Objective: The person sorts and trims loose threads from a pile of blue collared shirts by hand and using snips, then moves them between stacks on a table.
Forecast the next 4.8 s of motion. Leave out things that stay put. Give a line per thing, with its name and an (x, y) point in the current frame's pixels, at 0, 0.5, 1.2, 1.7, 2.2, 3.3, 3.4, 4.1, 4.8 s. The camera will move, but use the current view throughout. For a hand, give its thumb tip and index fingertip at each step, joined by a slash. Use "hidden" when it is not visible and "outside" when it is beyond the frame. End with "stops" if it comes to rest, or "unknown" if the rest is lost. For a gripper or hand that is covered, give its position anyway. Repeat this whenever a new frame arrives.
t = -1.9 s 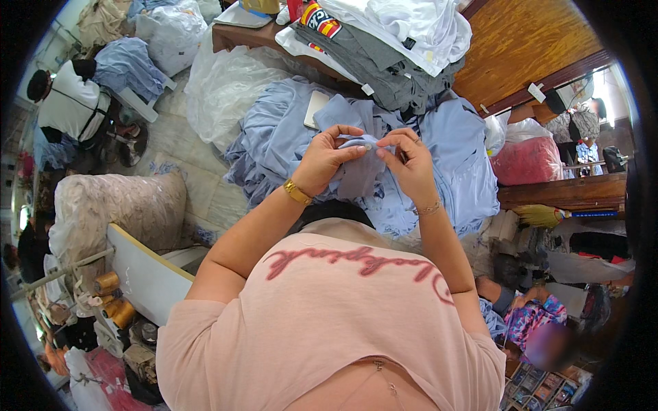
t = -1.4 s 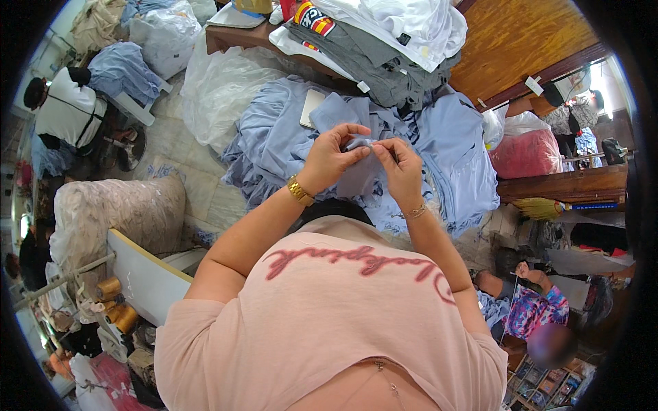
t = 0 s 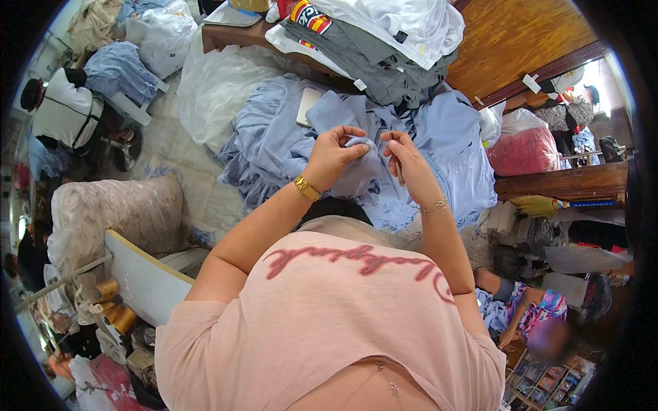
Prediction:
small dark thread snips: (396, 166) (397, 171) (397, 172) (394, 162) (403, 142) hidden hidden (387, 164) (380, 160)
right hand: (391, 140)/(381, 141) (390, 154)/(378, 164) (389, 155)/(378, 165) (393, 148)/(380, 159) (388, 142)/(386, 143) (380, 154)/(381, 152) (384, 153)/(384, 152) (380, 173)/(389, 156) (376, 169)/(383, 157)

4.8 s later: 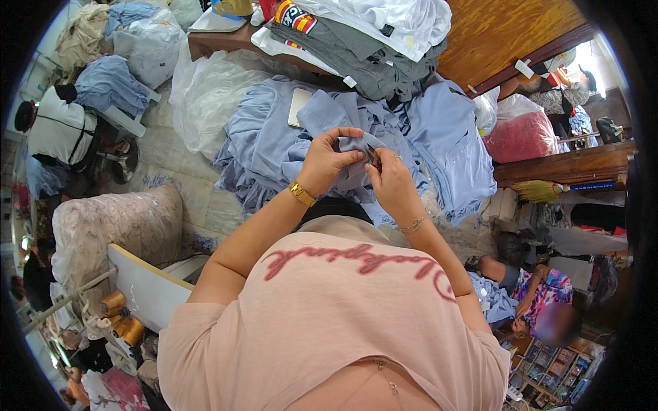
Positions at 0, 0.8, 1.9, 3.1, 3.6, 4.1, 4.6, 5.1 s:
small dark thread snips: (373, 157) (402, 162) (390, 162) (385, 162) (400, 163) (399, 161) (389, 165) (385, 164)
left hand: (362, 157)/(361, 137) (362, 158)/(360, 137) (366, 155)/(370, 143) (367, 156)/(372, 144) (365, 156)/(370, 144) (367, 163)/(369, 143) (369, 169)/(374, 148) (367, 170)/(372, 149)
right hand: (370, 167)/(376, 154) (387, 159)/(390, 148) (386, 166)/(388, 155) (381, 166)/(388, 160) (386, 162)/(392, 154) (388, 160)/(393, 156) (381, 171)/(391, 159) (380, 168)/(391, 162)

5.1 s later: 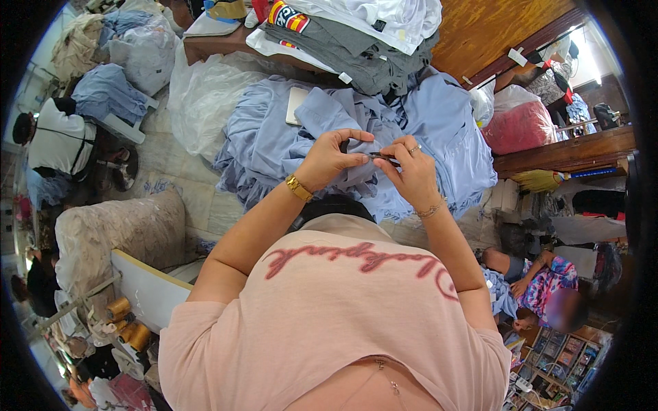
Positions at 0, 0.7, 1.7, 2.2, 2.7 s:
light blue collared shirt: (358, 173) (358, 172) (357, 173) (359, 172) (320, 134)
small dark thread snips: (383, 156) (384, 158) (385, 160) (397, 162) hidden
left hand: (366, 162)/(370, 142) (364, 162)/(368, 144) (366, 162)/(371, 143) (366, 160)/(369, 141) (283, 108)/(284, 95)
right hand: (379, 160)/(389, 154) (375, 153)/(379, 150) (382, 164)/(383, 154) (385, 159)/(387, 151) (417, 198)/(415, 201)

